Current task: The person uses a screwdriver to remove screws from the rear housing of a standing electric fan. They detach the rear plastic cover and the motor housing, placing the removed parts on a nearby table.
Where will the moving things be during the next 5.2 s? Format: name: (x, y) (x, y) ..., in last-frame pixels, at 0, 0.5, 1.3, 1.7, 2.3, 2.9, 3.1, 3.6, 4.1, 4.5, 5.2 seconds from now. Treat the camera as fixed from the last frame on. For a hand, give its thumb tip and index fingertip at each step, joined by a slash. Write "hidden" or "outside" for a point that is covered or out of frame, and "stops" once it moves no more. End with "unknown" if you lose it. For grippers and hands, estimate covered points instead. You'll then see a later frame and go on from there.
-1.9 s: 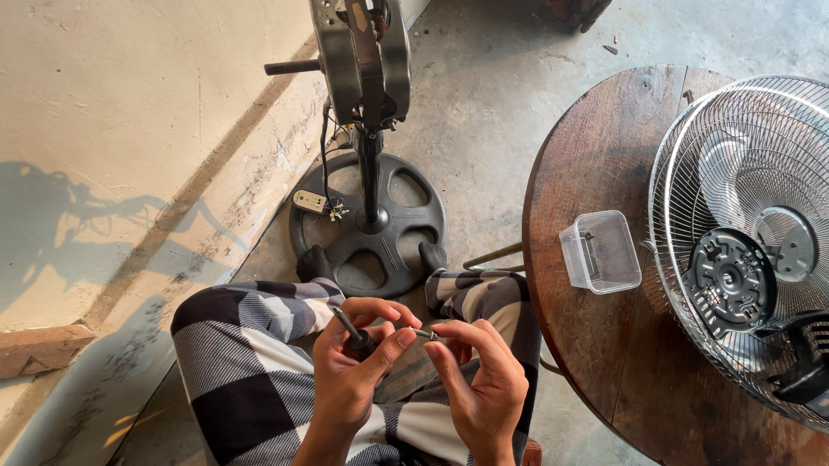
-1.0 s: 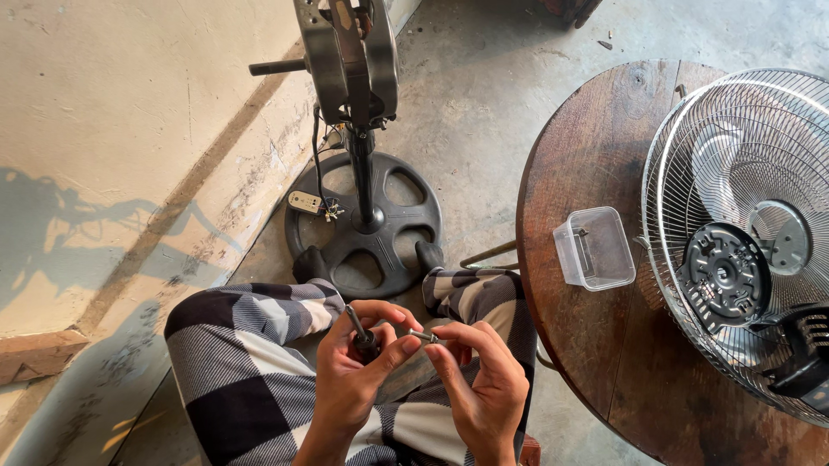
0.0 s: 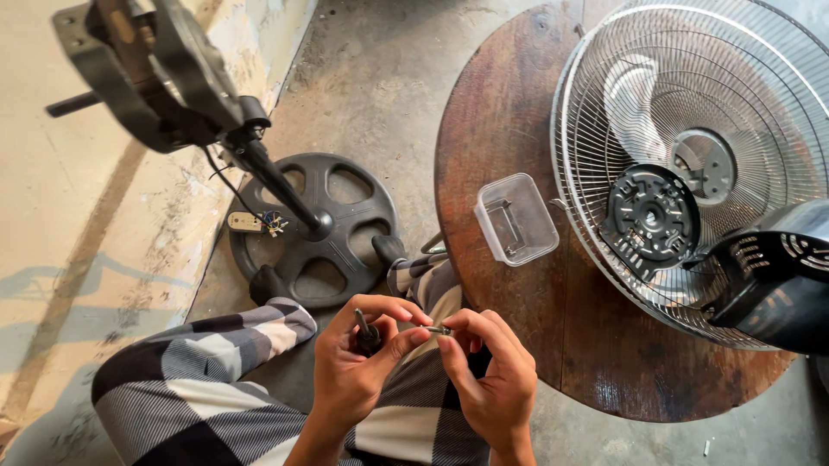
black-handled screwdriver: (367, 333) (426, 307) (457, 255) (468, 252) (431, 276) (255, 268) (183, 255) (62, 153) (135, 198) (190, 198) (237, 194)
small silver screw: (438, 330) (491, 316) (528, 259) (532, 249) hidden hidden hidden hidden hidden hidden hidden
metal fan motor with shaft: (149, 71) (149, 71) (149, 71) (149, 71) (149, 71) (149, 71) (149, 71) (198, 84) (221, 85) (202, 76) (173, 70)
left hand: (419, 337)/(402, 318) (473, 316)/(461, 300) (492, 252)/(486, 244) (503, 252)/(497, 243) (456, 276)/(456, 269) (283, 254)/(291, 255) (213, 234)/(220, 235) (95, 119)/(77, 102) (180, 173)/(172, 159) (229, 177)/(224, 161) (227, 181)/(236, 162)
right hand: (443, 336)/(452, 320) (496, 324)/(508, 312) (525, 273)/(543, 261) (527, 261)/(547, 247) (525, 284)/(538, 266) (406, 281)/(412, 260) (354, 275)/(356, 250) (264, 213)/(267, 175) (280, 205)/(282, 178) (305, 211)/(305, 188) (256, 247)/(265, 170)

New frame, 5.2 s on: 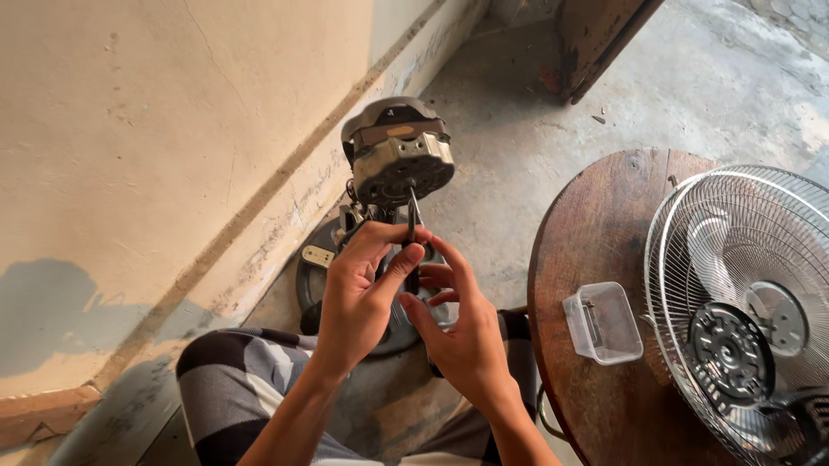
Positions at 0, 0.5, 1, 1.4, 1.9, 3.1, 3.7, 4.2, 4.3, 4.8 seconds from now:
black-handled screwdriver: (412, 256) (435, 234) (456, 210) (473, 192) (474, 190) (474, 176) stops
metal fan motor with shaft: (398, 151) (400, 147) (411, 137) (409, 135) (409, 142) (409, 134) stops
left hand: (418, 249)/(426, 233) (336, 147)/(351, 123) (378, 163)/(377, 139) (387, 176)/(383, 151) (386, 181)/(388, 162) (391, 175)/(392, 160) stops
right hand: (406, 301)/(433, 238) (443, 267)/(445, 245) (458, 219)/(466, 210) (481, 205)/(487, 190) (477, 200)/(482, 183) (479, 187)/(477, 165) stops

